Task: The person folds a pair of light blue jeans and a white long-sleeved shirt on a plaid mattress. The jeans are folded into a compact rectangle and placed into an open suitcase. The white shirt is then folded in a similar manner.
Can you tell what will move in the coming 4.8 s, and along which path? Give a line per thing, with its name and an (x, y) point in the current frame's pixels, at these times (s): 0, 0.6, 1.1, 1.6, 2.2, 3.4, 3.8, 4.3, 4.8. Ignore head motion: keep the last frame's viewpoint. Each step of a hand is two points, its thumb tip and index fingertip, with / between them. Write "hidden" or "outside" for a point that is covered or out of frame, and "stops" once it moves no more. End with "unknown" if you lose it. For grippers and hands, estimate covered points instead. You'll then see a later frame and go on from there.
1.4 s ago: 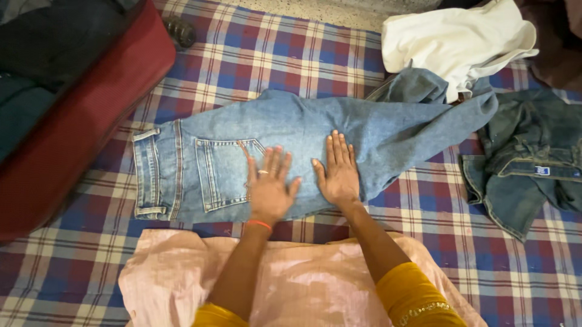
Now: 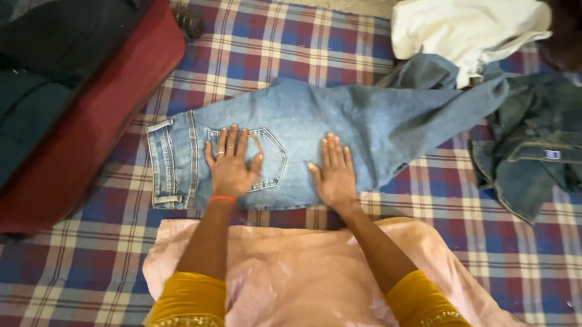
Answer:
light blue jeans: (314, 141) (327, 143) (312, 147) (309, 159) (311, 157) (310, 152) stops
left hand: (259, 155)/(243, 129) (210, 181)/(151, 169) (177, 183)/(132, 169) (222, 175)/(217, 167) (320, 223)/(315, 197) (318, 212)/(312, 202) (315, 213)/(314, 206) (314, 210)/(315, 188) (320, 200)/(315, 195)
right hand: (308, 167)/(323, 141) (330, 201)/(324, 176) (321, 205)/(311, 189) (307, 228)/(291, 200) (409, 167)/(403, 151) (408, 178)/(401, 170) (415, 172)/(409, 165) (417, 137)/(408, 127) (432, 154)/(428, 149)

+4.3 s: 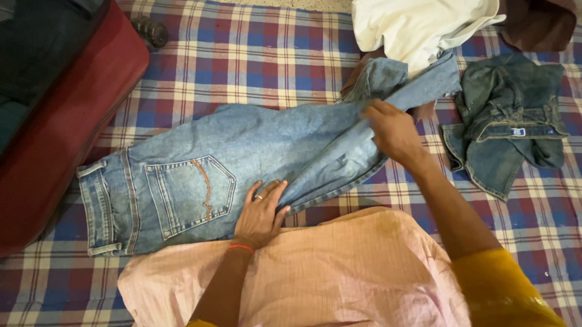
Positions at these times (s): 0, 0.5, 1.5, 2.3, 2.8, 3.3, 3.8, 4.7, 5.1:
light blue jeans: (276, 151) (279, 151) (284, 163) (279, 161) (277, 168) (276, 163) (275, 159) (280, 166) (275, 160)
left hand: (286, 208)/(285, 187) (291, 197)/(287, 194) (289, 171)/(272, 138) (287, 168)/(272, 140) (254, 151)/(249, 135) (253, 150)/(250, 132) (252, 148)/(247, 131) (256, 156)/(254, 140) (256, 154)/(253, 139)
right hand: (377, 126)/(368, 118) (394, 142)/(391, 137) (335, 122)/(322, 109) (318, 105)/(320, 98) (271, 162)/(265, 160) (274, 119)/(275, 106) (261, 103)/(261, 92) (259, 126)/(247, 108) (249, 110)/(243, 103)

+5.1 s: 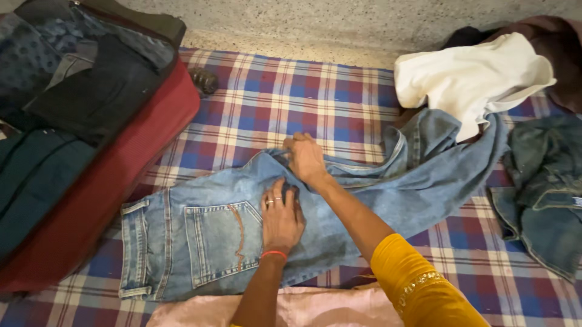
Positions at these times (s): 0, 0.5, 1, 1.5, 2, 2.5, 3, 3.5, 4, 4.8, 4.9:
light blue jeans: (314, 209) (311, 209) (312, 208) (313, 208) (312, 207) (311, 206) (312, 204) (313, 201) (315, 197) (307, 195) (310, 195)
left hand: (296, 203)/(294, 187) (299, 201)/(293, 181) (299, 201)/(294, 180) (299, 201)/(292, 180) (300, 201)/(292, 179) (300, 200)/(293, 176) (301, 200)/(292, 175) (302, 201)/(291, 173) (303, 194)/(293, 168) (286, 168)/(278, 142) (286, 168)/(279, 143)
right hand: (291, 156)/(286, 150) (311, 170)/(309, 166) (358, 173)/(363, 162) (359, 146)/(359, 145) (342, 185)/(344, 177) (340, 162)/(340, 157) (316, 164)/(312, 155) (298, 158)/(294, 146) (353, 165)/(362, 141) (285, 201)/(289, 170) (289, 201)/(293, 170)

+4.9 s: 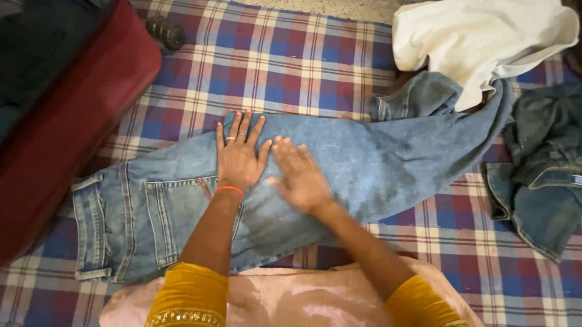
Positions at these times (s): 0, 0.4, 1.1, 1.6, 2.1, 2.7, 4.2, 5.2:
light blue jeans: (293, 174) (288, 175) (297, 176) (294, 180) (300, 183) (274, 201) (259, 201) (245, 195)
left hand: (268, 145)/(260, 116) (269, 142)/(261, 118) (337, 208)/(332, 181) (313, 151)/(317, 120) (308, 140)/(303, 123) (174, 158)/(178, 134) (248, 196)/(233, 175) (246, 194)/(227, 171)
right hand: (269, 181)/(275, 146) (305, 153)/(328, 125) (344, 181)/(360, 151) (337, 235)/(334, 216) (333, 240)/(327, 225) (217, 314)/(223, 277) (391, 194)/(387, 180) (309, 131)/(301, 130)

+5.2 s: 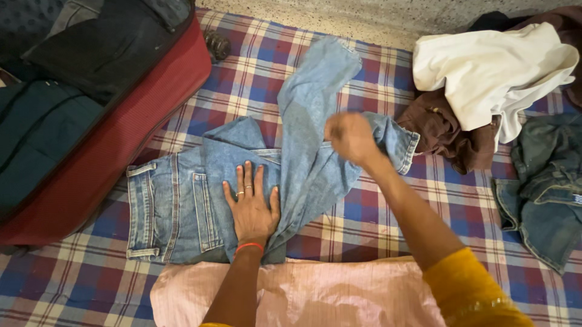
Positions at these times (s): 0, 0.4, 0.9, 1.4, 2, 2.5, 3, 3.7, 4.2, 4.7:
light blue jeans: (273, 189) (274, 189) (276, 193) (283, 193) (274, 185) (281, 197) (285, 195) (288, 199) (291, 191) (291, 192)
left hand: (274, 189)/(258, 166) (274, 188)/(259, 167) (270, 188)/(258, 170) (317, 244)/(322, 230) (331, 210)/(350, 181) (329, 214)/(351, 173) (331, 207)/(351, 171) (339, 231)/(312, 187) (285, 234)/(277, 217) (283, 234)/(274, 215)
right hand: (335, 136)/(328, 134) (341, 193)/(327, 181) (378, 223)/(377, 204) (403, 222)/(402, 208) (396, 169)/(409, 172) (436, 190)/(465, 181) (428, 173)/(433, 151) (358, 208)/(355, 180) (329, 122)/(333, 117) (368, 109)/(373, 115)

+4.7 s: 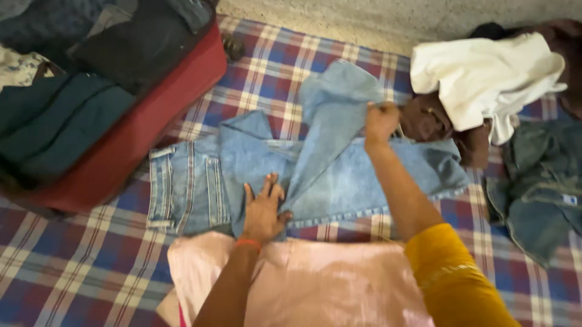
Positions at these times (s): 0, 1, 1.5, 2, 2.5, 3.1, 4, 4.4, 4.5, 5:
left hand: (290, 214)/(281, 196) (295, 215)/(296, 167) (294, 225)/(298, 155) (303, 219)/(298, 155) (316, 165)/(302, 138) (275, 158)/(271, 136) (276, 159)/(273, 138) (289, 159)/(281, 140) (330, 190)/(323, 166) (288, 182)/(274, 159)
right hand: (372, 104)/(376, 109) (450, 182)/(465, 179) (397, 124)/(395, 120) (337, 169)/(347, 145) (354, 162)/(367, 139) (280, 176)/(284, 153) (297, 195)/(310, 166) (356, 176)/(377, 155) (355, 175)/(377, 154) (347, 171)/(370, 156)

